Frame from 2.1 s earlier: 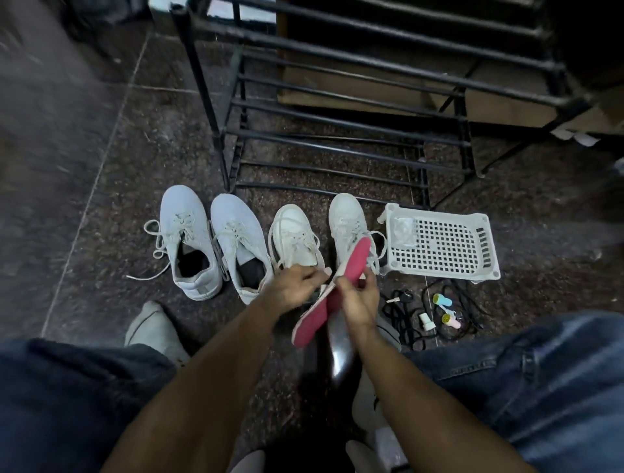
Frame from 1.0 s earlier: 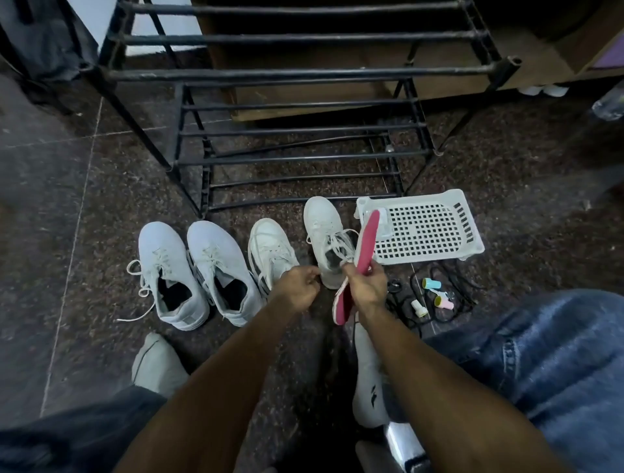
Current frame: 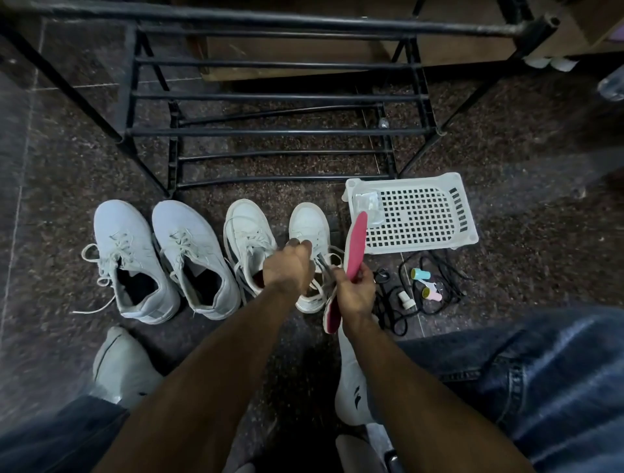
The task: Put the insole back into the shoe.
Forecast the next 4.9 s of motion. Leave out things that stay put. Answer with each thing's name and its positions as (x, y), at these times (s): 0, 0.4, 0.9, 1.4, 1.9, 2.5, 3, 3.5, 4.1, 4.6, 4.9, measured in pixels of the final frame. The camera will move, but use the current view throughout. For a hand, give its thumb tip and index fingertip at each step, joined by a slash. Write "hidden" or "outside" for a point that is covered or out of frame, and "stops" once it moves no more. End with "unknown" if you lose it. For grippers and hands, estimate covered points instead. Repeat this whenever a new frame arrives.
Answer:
pink insole: (348, 269) (355, 265) (343, 263) (347, 262) (337, 251) (361, 183) (343, 266) (352, 263) (334, 284) (333, 280) (325, 271)
left hand: (312, 258)/(305, 249) (320, 181)/(324, 172) (308, 275)/(320, 261) (307, 270)/(309, 262) (308, 270)/(307, 266) (303, 277)/(303, 265) (314, 257)/(308, 255) (323, 255)/(318, 259) stops
right hand: (332, 267)/(349, 262) (340, 263)/(354, 259) (325, 266)/(342, 257) (330, 255)/(347, 255) (319, 256)/(339, 244) (337, 191)/(361, 176) (321, 271)/(349, 255) (333, 267)/(358, 257) (342, 302)/(351, 285) (330, 293)/(348, 291) (318, 277)/(330, 274)

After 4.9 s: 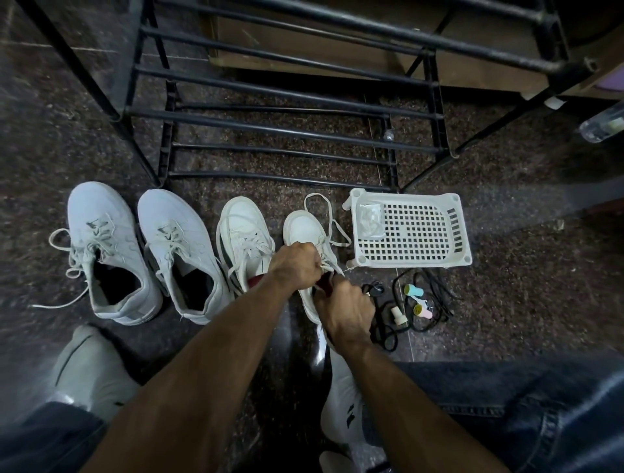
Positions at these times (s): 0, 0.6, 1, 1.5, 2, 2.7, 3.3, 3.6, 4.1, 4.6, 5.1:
pink insole: (327, 283) (330, 295) (327, 293) (323, 288) (329, 290) (329, 289) (327, 292) (326, 294) (321, 282) (319, 283) (348, 296)
left hand: (320, 266)/(317, 266) (320, 267)/(320, 264) (322, 268)/(321, 263) (321, 267)/(321, 265) (321, 266)/(319, 259) (321, 267)/(318, 260) (318, 265)/(317, 263) (320, 267)/(319, 266) (311, 270)/(308, 278) (313, 269)/(310, 276) (315, 268)/(313, 268)
right hand: (319, 288)/(331, 286) (327, 291)/(331, 299) (328, 290)/(326, 288) (326, 284)/(322, 281) (330, 291)/(328, 290) (328, 304)/(348, 293) (323, 284)/(330, 282) (315, 284)/(326, 293) (314, 283)/(314, 283) (322, 297)/(312, 284) (363, 297)/(355, 291)

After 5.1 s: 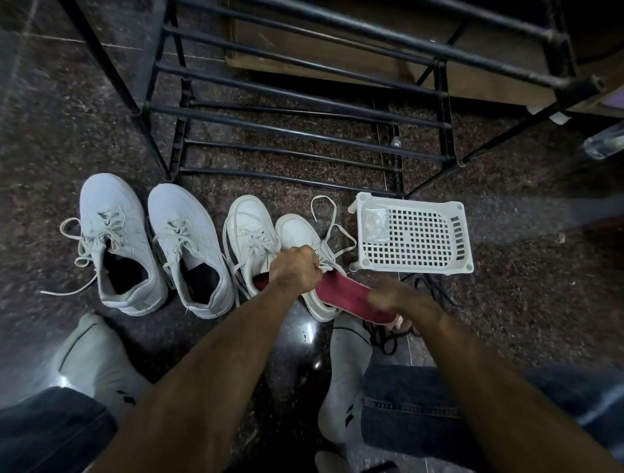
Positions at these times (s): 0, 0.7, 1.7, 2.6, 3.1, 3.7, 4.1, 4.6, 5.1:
pink insole: (351, 297) (333, 292) (323, 286) (328, 288) (339, 341) (336, 319) (333, 312) (337, 323) (321, 320)
left hand: (320, 268)/(318, 268) (318, 269)/(314, 262) (317, 269)/(311, 266) (316, 268)/(311, 264) (317, 268)/(310, 264) (316, 269)/(312, 267) (308, 285)/(312, 269) (312, 276)/(310, 272) (311, 277)/(313, 276)
right hand: (366, 298)/(358, 292) (334, 303)/(349, 298) (333, 291)/(342, 290) (313, 303)/(342, 291) (328, 316)/(346, 315) (332, 298)/(340, 300) (325, 302)/(336, 290) (336, 306)/(347, 298) (320, 288)/(325, 291)

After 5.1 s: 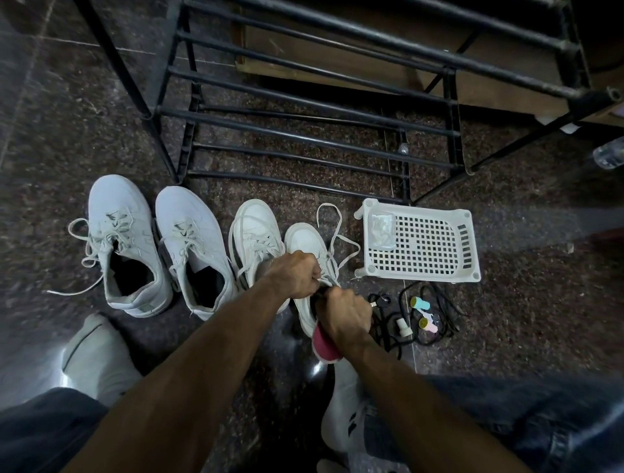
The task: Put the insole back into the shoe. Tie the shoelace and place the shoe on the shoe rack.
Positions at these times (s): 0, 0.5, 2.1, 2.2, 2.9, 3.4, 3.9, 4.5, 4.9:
pink insole: (325, 327) (321, 298) hidden (322, 296) (323, 301) (324, 299) (324, 294) (323, 261) (323, 261)
off-white lace-up sneaker: (312, 275) (311, 277) (311, 275) (311, 275) (311, 279) (312, 277) (313, 276) (311, 243) (314, 263)
off-white lace-up sneaker: (258, 249) (258, 249) (258, 249) (258, 249) (258, 249) (258, 249) (258, 249) (259, 257) (271, 294)
left hand: (316, 282)/(317, 282) (319, 281)/(320, 276) (318, 279)/(319, 273) (319, 280)/(319, 274) (320, 281)/(319, 274) (320, 278)/(320, 271) (318, 278)/(320, 273) (261, 290)/(271, 285) (268, 354)/(275, 352)
right hand: (325, 295)/(330, 298) (317, 305)/(327, 304) unknown

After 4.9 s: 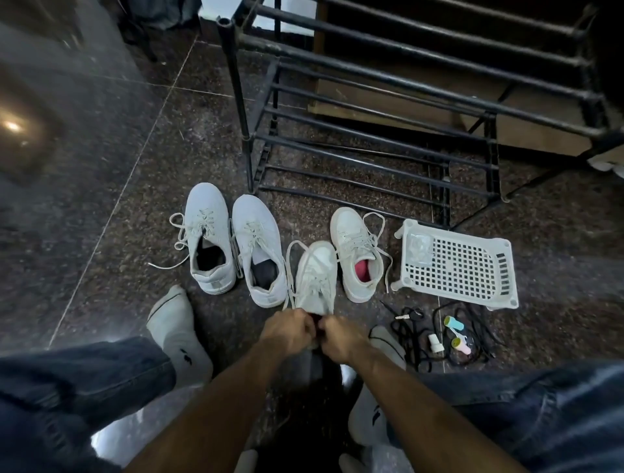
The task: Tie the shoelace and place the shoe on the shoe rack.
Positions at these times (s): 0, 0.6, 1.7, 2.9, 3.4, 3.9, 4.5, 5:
off-white lace-up sneaker: (316, 288) (318, 337) (315, 334) (318, 357) (319, 352) (319, 349) (316, 338) (314, 329)
left hand: (309, 334)/(315, 336) (307, 357)/(309, 344) (286, 311)/(285, 320) (359, 266)/(375, 312) (339, 255)/(362, 289) (335, 304)/(347, 293) (286, 282)/(293, 282) (241, 315)/(243, 311)
right hand: (319, 342)/(315, 336) (333, 340)/(337, 350) (359, 303)/(358, 305) (363, 275)/(355, 262) (362, 284)/(345, 271) (349, 273)/(349, 265) (373, 280)/(374, 267) (399, 308)/(392, 305)

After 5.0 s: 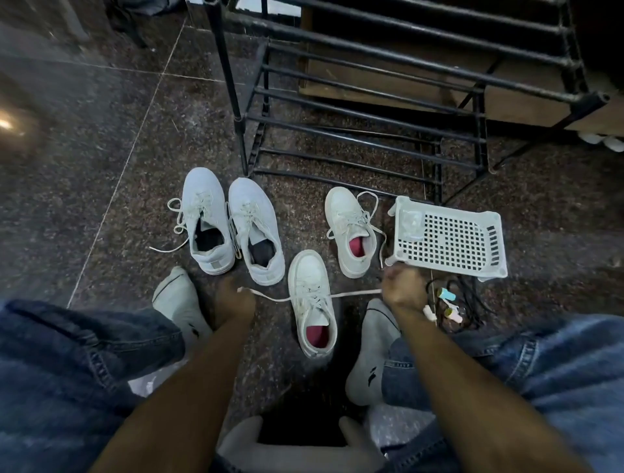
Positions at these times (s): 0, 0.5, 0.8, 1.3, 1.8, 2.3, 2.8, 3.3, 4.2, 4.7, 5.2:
left hand: (241, 291)/(243, 287) (302, 306)/(302, 311) (279, 299)/(280, 316) (299, 267)/(305, 261) (335, 308)/(335, 280) (321, 284)/(326, 295) (319, 289)/(327, 294) (313, 319)/(309, 320) (309, 306)/(308, 303) (306, 313)/(309, 310) (315, 310)/(307, 315)
right hand: (392, 278)/(385, 276) (331, 304)/(331, 303) (354, 309)/(352, 314) (332, 257)/(331, 262) (346, 261)/(347, 265) (329, 297)/(320, 291) (322, 319)/(310, 317) (320, 308)/(319, 314) (316, 312)/(313, 312) (319, 314)/(311, 309) (321, 318)/(315, 315)

